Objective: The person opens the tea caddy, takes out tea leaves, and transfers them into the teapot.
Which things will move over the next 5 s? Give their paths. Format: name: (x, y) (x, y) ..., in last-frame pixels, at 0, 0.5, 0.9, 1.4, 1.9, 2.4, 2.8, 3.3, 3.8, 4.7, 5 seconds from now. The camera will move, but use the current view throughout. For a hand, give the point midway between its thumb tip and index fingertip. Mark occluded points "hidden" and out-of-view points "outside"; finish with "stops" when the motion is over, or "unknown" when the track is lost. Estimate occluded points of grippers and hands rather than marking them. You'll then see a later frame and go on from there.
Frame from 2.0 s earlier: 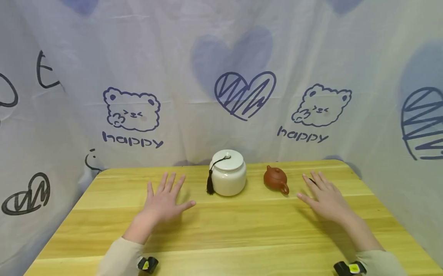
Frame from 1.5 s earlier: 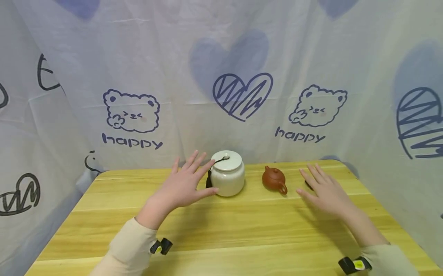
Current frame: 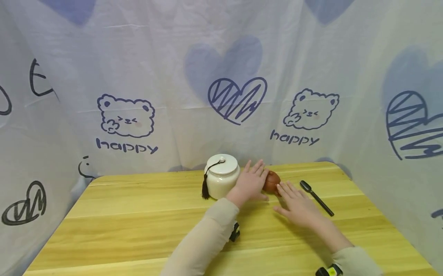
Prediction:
brown clay teapot: (272, 185) (272, 184) (271, 186) (270, 189) (268, 199) (264, 209) (261, 216) (259, 220) stops
brown clay teapot lid: (271, 176) (271, 176) (271, 178) (270, 181) (267, 190) (263, 200) (260, 206) (258, 210) stops
right hand: (272, 192) (271, 193) (274, 191) (274, 191) (271, 198) (269, 209) (267, 215) (265, 219) (266, 214) (254, 204) (254, 205)

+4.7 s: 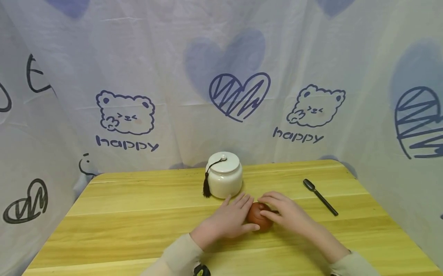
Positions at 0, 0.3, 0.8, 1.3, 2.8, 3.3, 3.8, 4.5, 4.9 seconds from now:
brown clay teapot lid: (260, 209) (259, 209) (261, 207) (277, 200) (293, 207) stops
right hand: (256, 203) (257, 204) (258, 201) (273, 195) (289, 202) (291, 194) (280, 181) (253, 164) (241, 165)

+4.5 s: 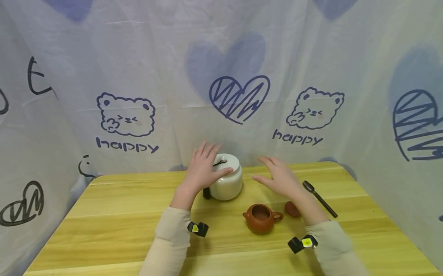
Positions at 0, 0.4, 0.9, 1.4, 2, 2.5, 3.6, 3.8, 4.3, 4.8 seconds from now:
white tea caddy lid with tassel: (224, 163) (224, 163) (224, 163) (224, 163) (224, 162) (217, 160) (179, 171) (172, 175) (166, 184) (175, 191)
left hand: (225, 156) (222, 160) (223, 161) (223, 162) (223, 161) (216, 158) (180, 169) (174, 173) (168, 181) (178, 187)
right hand: (253, 165) (241, 166) (233, 169) stops

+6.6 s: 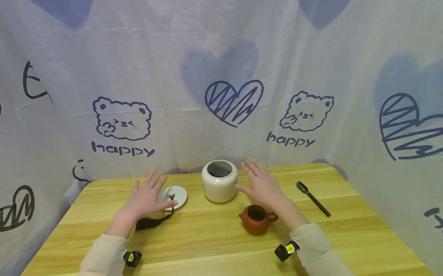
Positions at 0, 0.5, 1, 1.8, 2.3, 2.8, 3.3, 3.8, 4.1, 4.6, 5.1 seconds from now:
dark long-handled tea scoop: (314, 199) (314, 199) (314, 199) (314, 199) (314, 199) (312, 196) (310, 200) (310, 195) (308, 192) (303, 183) (294, 176)
left hand: (173, 186) (177, 177) (190, 161) (207, 161) unknown
right hand: (236, 172) (256, 176) (288, 181) (319, 189) (317, 194) (315, 205) (319, 209) (319, 200) (319, 196) (317, 187) (310, 176)

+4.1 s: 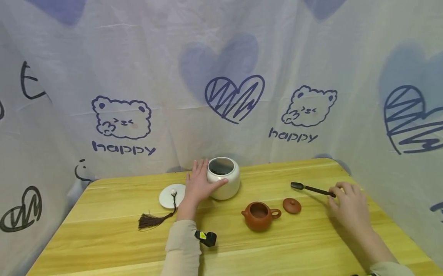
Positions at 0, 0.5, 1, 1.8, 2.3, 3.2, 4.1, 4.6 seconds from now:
dark long-handled tea scoop: (313, 189) (308, 181) (300, 174) (263, 161) (244, 161) (229, 162) stops
right hand: (322, 192) (320, 183) (313, 172) (278, 159) (257, 158) (239, 155) (231, 154) (231, 154)

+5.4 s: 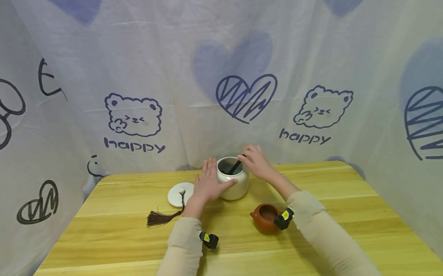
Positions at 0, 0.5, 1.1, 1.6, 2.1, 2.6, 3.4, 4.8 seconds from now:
dark long-handled tea scoop: (237, 164) (240, 164) (242, 165) (241, 166) (239, 167) (243, 166) (247, 161) (249, 160)
right hand: (237, 158) (243, 157) (252, 156) (244, 160) (240, 163) (248, 160) (257, 156) (261, 158)

